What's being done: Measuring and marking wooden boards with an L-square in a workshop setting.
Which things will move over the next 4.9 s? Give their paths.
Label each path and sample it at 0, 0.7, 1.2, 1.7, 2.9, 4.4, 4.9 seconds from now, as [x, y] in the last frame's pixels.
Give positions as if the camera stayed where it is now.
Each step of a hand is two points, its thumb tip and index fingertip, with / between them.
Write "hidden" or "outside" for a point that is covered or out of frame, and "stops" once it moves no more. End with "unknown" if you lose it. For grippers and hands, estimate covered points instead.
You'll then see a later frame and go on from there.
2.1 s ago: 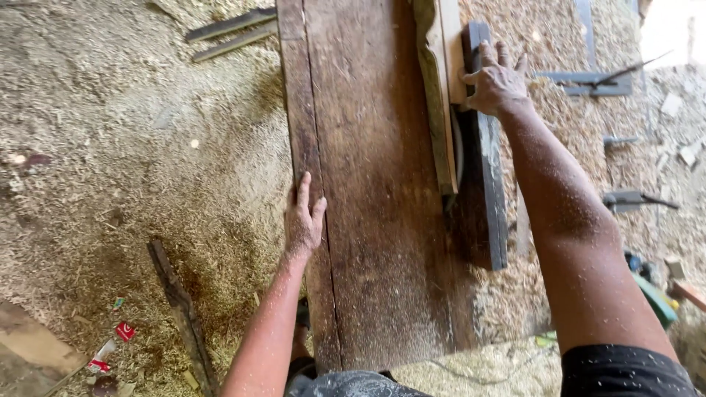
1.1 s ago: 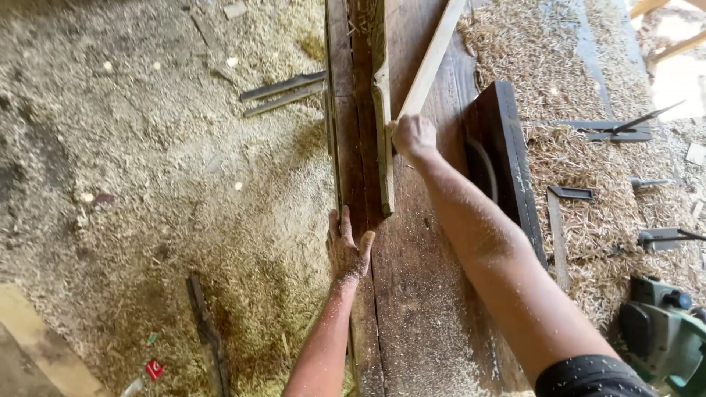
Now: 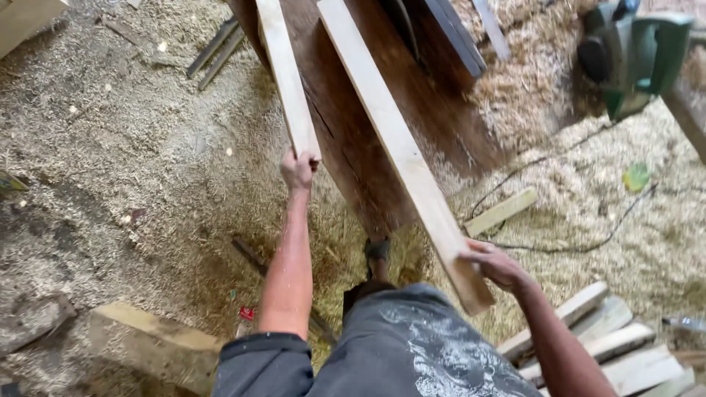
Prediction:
pale squared wooden board: [403, 154] [518, 396] outside [493, 395] outside outside outside
thin bark-edged wood strip: [287, 77] [277, 227] [314, 306] [326, 328] hidden [497, 334] hidden
left hand: [310, 153]/[309, 155] [259, 309]/[269, 292] [286, 340]/[294, 332] [286, 343]/[289, 342] [359, 274]/[364, 260] unknown
right hand: [463, 251]/[460, 237] outside outside outside outside [529, 393]/[523, 381] outside

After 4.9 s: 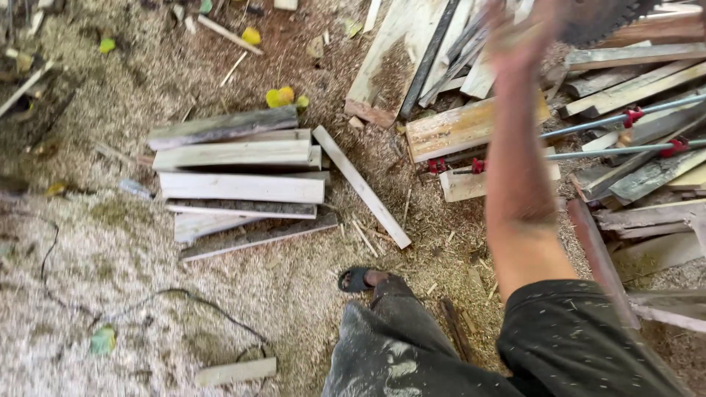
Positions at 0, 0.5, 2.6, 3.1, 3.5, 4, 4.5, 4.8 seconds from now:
long tan wooden board: [243, 208] [243, 208] [189, 202] [183, 216] [196, 319] outside outside outside
right hand: [563, 10]/[530, 5] [397, 267]/[400, 277] [225, 218]/[211, 191] [213, 220]/[189, 203] [200, 324]/[171, 325] [147, 361]/[100, 385] [241, 319]/[240, 311] [220, 382]/[216, 367]

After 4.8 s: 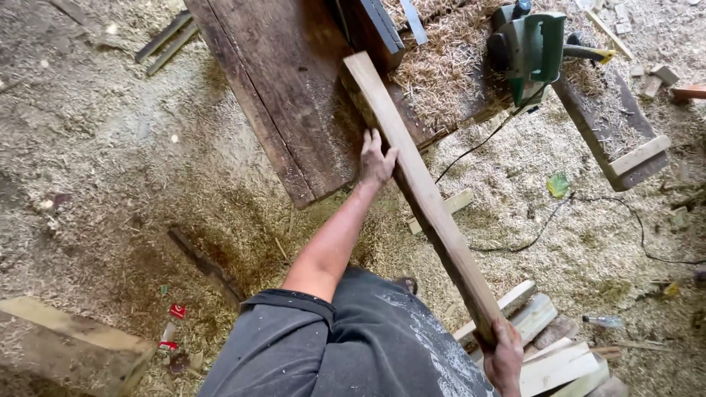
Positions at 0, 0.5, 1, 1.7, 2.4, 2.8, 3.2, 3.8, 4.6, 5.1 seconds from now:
long tan wooden board: [425, 198] [430, 164] [423, 139] [406, 115] [401, 100] [389, 74] [372, 45] [375, 47] [360, 17] [361, 16]
left hand: [396, 147]/[370, 128] [401, 112]/[377, 92] [394, 93]/[370, 73] [369, 56]/[345, 36] [399, 107]/[376, 92] [385, 80]/[361, 63] [373, 57]/[349, 39] [406, 105]/[384, 88] [384, 71]/[363, 55] [394, 87]/[378, 74]
right hand: [501, 322]/[504, 316] [521, 292]/[513, 290] [514, 268]/[508, 268] [489, 233]/[481, 240] [473, 231]/[471, 239] [461, 202]/[465, 204] [443, 168]/[442, 186] [440, 159]/[437, 176] [419, 122]/[420, 139] [407, 95]/[407, 109]

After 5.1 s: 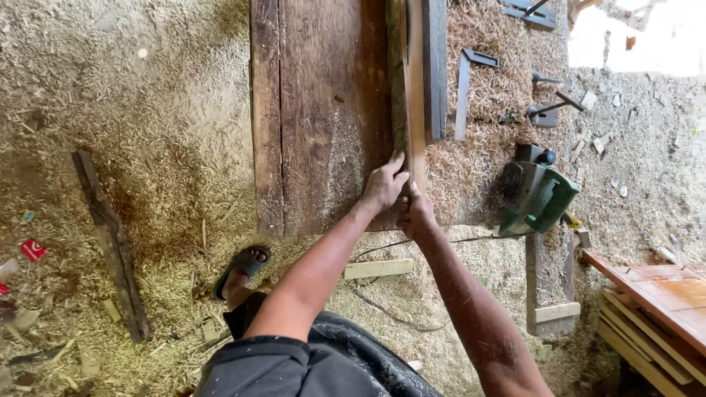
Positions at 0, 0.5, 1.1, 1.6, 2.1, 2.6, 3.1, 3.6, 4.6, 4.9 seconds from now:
long tan wooden board: [414, 88] [410, 68] [415, 74] [413, 53] [411, 39] [409, 26] [408, 3] outside outside [323, 17]
left hand: [407, 169]/[398, 146] [389, 173]/[398, 138] [405, 163]/[398, 123] [401, 155]/[397, 112] [289, 73]/[254, 40] [277, 76]/[240, 72] [276, 77]/[243, 74] [268, 59]/[240, 54] [270, 77]/[245, 72] [238, 165]/[225, 151]
right hand: [414, 181]/[408, 196] [412, 162]/[403, 177] [412, 175]/[424, 133] [416, 134]/[424, 145] [401, 126]/[416, 106] [406, 98]/[415, 78] [407, 69]/[414, 34] outside [284, 50]/[301, 58] [298, 174]/[311, 163]

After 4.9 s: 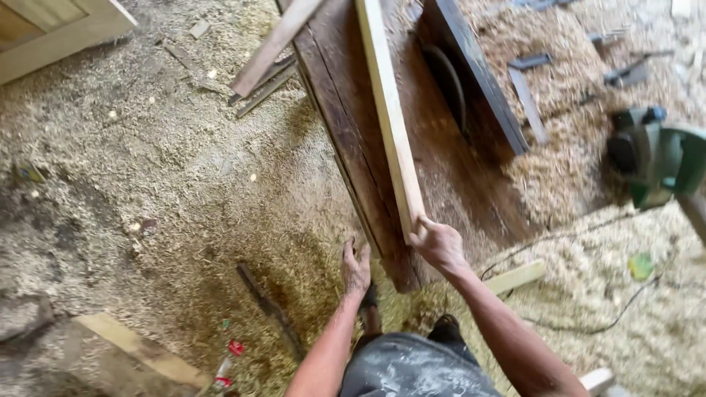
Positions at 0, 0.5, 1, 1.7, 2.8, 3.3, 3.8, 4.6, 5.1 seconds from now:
long tan wooden board: [388, 110] [427, 281] [454, 346] outside hidden hidden hidden outside outside
thin tapered bark-edged wood strip: [276, 44] [276, 44] hidden hidden hidden [303, 38] [325, 14] [536, 380] outside
left hand: [367, 244]/[352, 235] [447, 288]/[455, 298] outside [537, 395]/[521, 378] [338, 367]/[327, 362] [295, 113]/[265, 86] [316, 116]/[308, 107] unknown
right hand: [415, 234]/[421, 220] outside outside outside unknown

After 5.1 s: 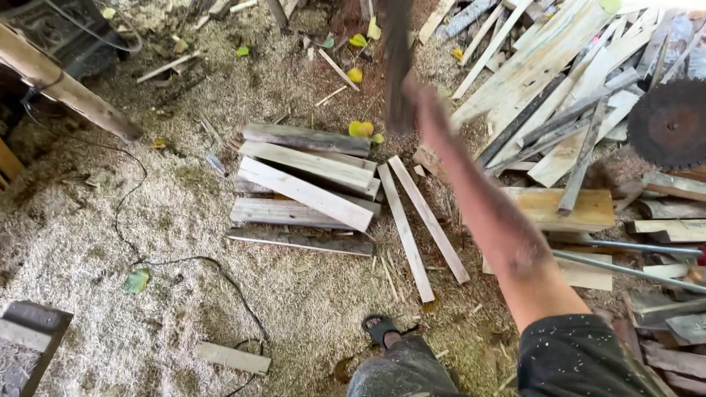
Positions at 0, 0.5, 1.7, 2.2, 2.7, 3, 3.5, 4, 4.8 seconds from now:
wooden board with dark bark side: [300, 240] [300, 240] [300, 240] [285, 244] [303, 234] [285, 229] [297, 314] outside outside
right hand: [409, 90]/[411, 93] [392, 297]/[402, 301] [336, 269]/[340, 257] [336, 256]/[339, 240] [299, 224]/[307, 239] [275, 216]/[288, 241] [226, 301]/[262, 319] [211, 356]/[229, 357] [208, 348]/[216, 338]

